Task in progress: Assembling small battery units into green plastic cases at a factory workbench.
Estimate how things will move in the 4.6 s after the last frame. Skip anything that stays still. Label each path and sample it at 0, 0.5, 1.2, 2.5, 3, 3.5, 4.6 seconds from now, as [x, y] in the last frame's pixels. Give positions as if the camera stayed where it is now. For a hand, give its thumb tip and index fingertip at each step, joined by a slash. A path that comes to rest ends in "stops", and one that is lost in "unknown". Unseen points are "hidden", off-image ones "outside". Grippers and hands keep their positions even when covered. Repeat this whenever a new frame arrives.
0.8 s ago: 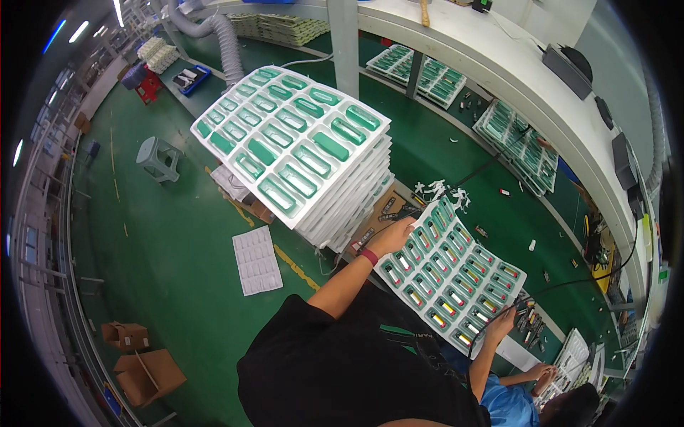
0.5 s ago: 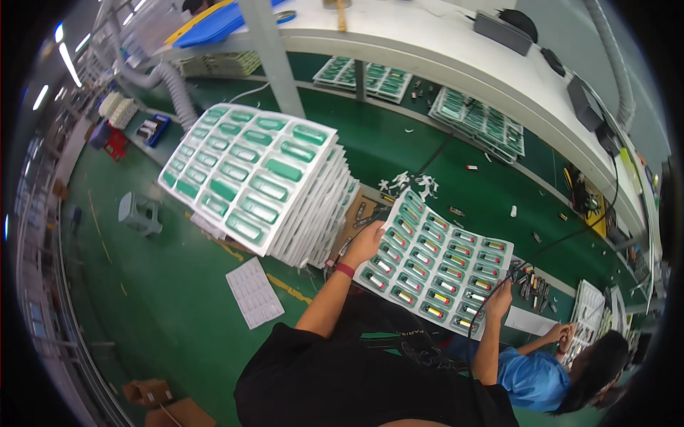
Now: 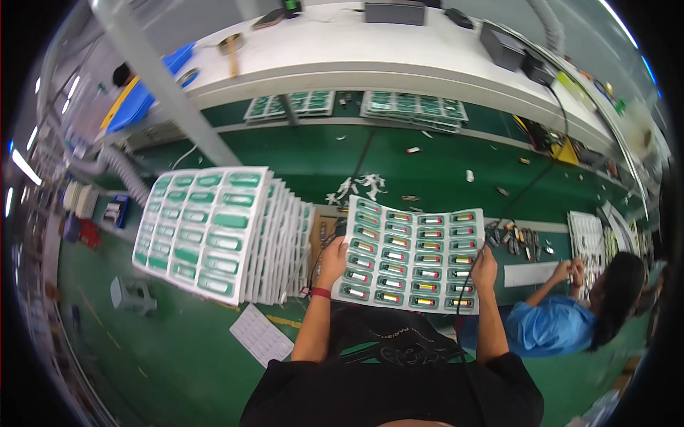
small dark battery unit: [410, 197] [410, 197] [410, 197] [374, 194] [347, 233] [324, 231] [324, 231]
left hand: [344, 245]/[346, 239] [348, 250]/[350, 247] [322, 260]/[325, 257] [331, 217]/[338, 209] [340, 243]/[343, 235] [146, 208]/[141, 192] [122, 112]/[127, 112]
right hand: [480, 252]/[481, 243] [477, 257]/[480, 252] [475, 269]/[478, 269] [376, 208]/[376, 204] [353, 252]/[352, 249] [309, 220]/[303, 182] [293, 284]/[301, 269]

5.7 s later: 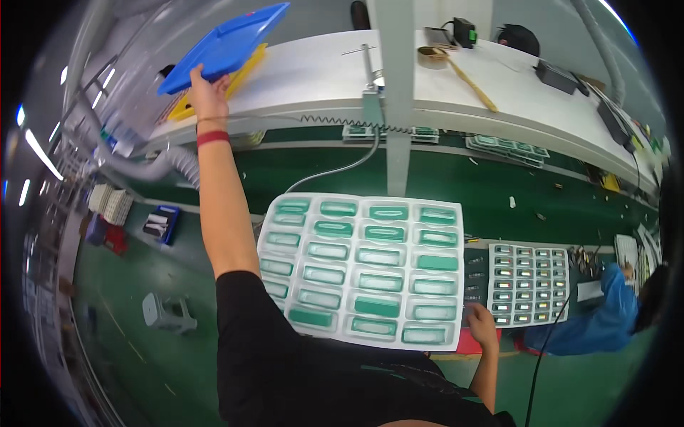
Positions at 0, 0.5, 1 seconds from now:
blue plastic tray: [222, 47] [211, 79] [207, 80]
left hand: [198, 71]/[204, 72] [181, 90]/[186, 93] [216, 89]/[200, 92]

